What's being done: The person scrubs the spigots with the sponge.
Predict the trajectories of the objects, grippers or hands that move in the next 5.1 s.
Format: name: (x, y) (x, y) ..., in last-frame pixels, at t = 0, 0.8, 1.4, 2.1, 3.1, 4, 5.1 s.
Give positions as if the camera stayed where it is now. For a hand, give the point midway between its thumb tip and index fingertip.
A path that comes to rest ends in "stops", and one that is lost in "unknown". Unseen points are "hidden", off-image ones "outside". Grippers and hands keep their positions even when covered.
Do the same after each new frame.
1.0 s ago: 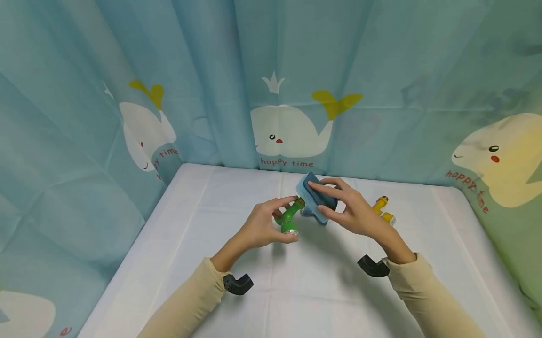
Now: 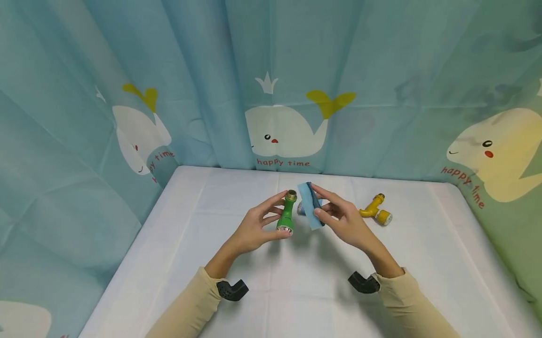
green spigot: (287, 211) (280, 205) (278, 214) (281, 222) (282, 203) (282, 209) (270, 201)
blue sponge: (310, 206) (298, 207) (306, 195) (298, 205) (296, 216) (305, 217) (304, 215)
left hand: (289, 214) (277, 203) (285, 216) (283, 210) (279, 203) (272, 203) (264, 193)
right hand: (312, 201) (295, 208) (302, 201) (295, 219) (298, 215) (309, 212) (300, 219)

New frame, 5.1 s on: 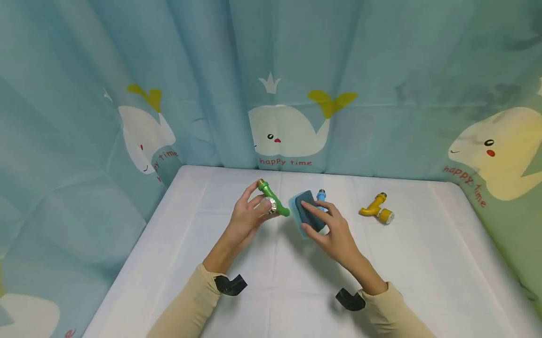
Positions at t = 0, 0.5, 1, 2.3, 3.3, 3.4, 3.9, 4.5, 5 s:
green spigot: (273, 199) (265, 221) (263, 218) (283, 204) (284, 206) (285, 207) (288, 215) (282, 204) (280, 201)
blue sponge: (307, 213) (314, 218) (320, 220) (304, 216) (309, 212) (308, 213) (312, 216) (305, 214) (303, 202)
left hand: (267, 191) (268, 204) (256, 197) (282, 203) (282, 206) (283, 207) (285, 215) (276, 203) (276, 201)
right hand: (302, 216) (313, 220) (319, 221) (301, 221) (302, 217) (304, 215) (307, 214) (305, 210) (301, 202)

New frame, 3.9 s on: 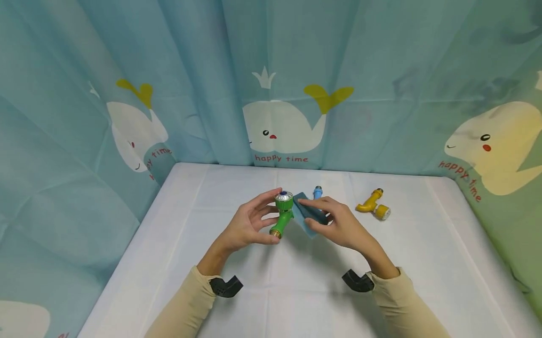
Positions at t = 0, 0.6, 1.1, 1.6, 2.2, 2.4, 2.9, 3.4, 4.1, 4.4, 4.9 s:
green spigot: (284, 214) (278, 203) (276, 200) (275, 208) (282, 219) (284, 217) (284, 219) (284, 221) (286, 220) (282, 220) (283, 215)
blue sponge: (308, 214) (301, 213) (299, 201) (295, 200) (295, 197) (303, 194) (304, 197) (304, 203) stops
left hand: (281, 214) (272, 202) (272, 199) (276, 202) (283, 212) (286, 218) (289, 221) (290, 221) (290, 223) (290, 224) (287, 219)
right hand: (303, 212) (301, 208) (298, 200) (292, 211) (292, 207) (298, 202) (302, 199) (301, 204) stops

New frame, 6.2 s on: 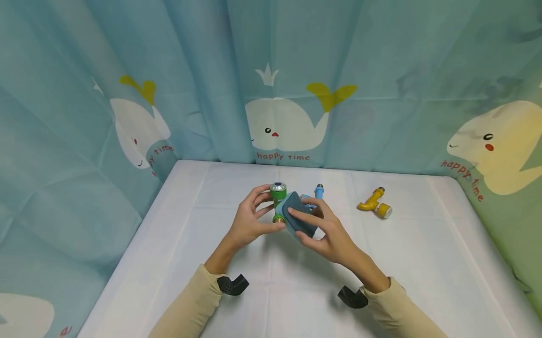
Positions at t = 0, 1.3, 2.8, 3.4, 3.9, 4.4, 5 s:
green spigot: (279, 201) (275, 194) (270, 197) (273, 210) (272, 220) (271, 207) (270, 210)
blue sponge: (299, 215) (301, 206) (297, 206) (307, 209) (322, 210) stops
left hand: (278, 205) (272, 193) (265, 186) (270, 200) (270, 212) (272, 212) (271, 203)
right hand: (292, 223) (296, 211) (296, 203) (308, 208) (323, 207) stops

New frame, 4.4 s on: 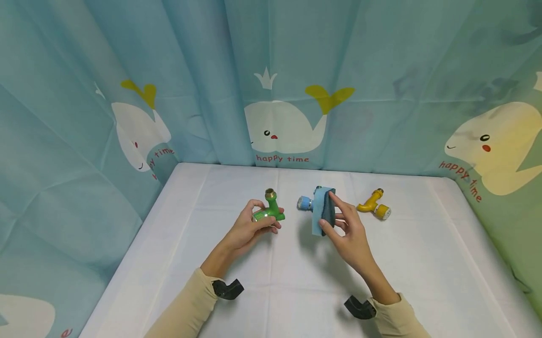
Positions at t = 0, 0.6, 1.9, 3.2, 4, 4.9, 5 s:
green spigot: (270, 208) (269, 211) (277, 213) (283, 220) (278, 213) (269, 199) (266, 198)
blue sponge: (324, 211) (322, 213) (298, 217) (312, 205) (310, 212) (354, 213) (361, 215)
left hand: (271, 213) (270, 205) (284, 216) (289, 219) (280, 208) (268, 194) (266, 193)
right hand: (325, 209) (324, 212) (296, 224) (307, 213) (307, 222) (353, 218) (360, 220)

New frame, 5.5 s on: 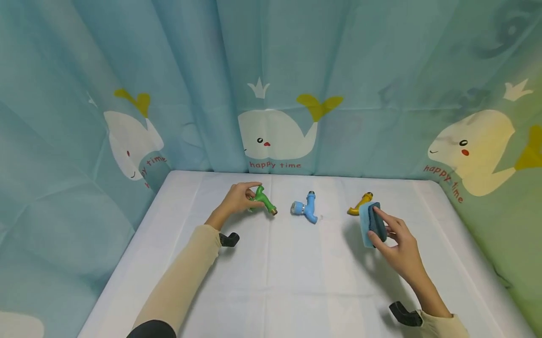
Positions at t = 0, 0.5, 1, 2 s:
blue sponge: (372, 224) (369, 224) (381, 218) (407, 209)
left hand: (263, 194) (260, 192) (257, 187) (231, 197)
right hand: (374, 222) (371, 223) (382, 214) (409, 203)

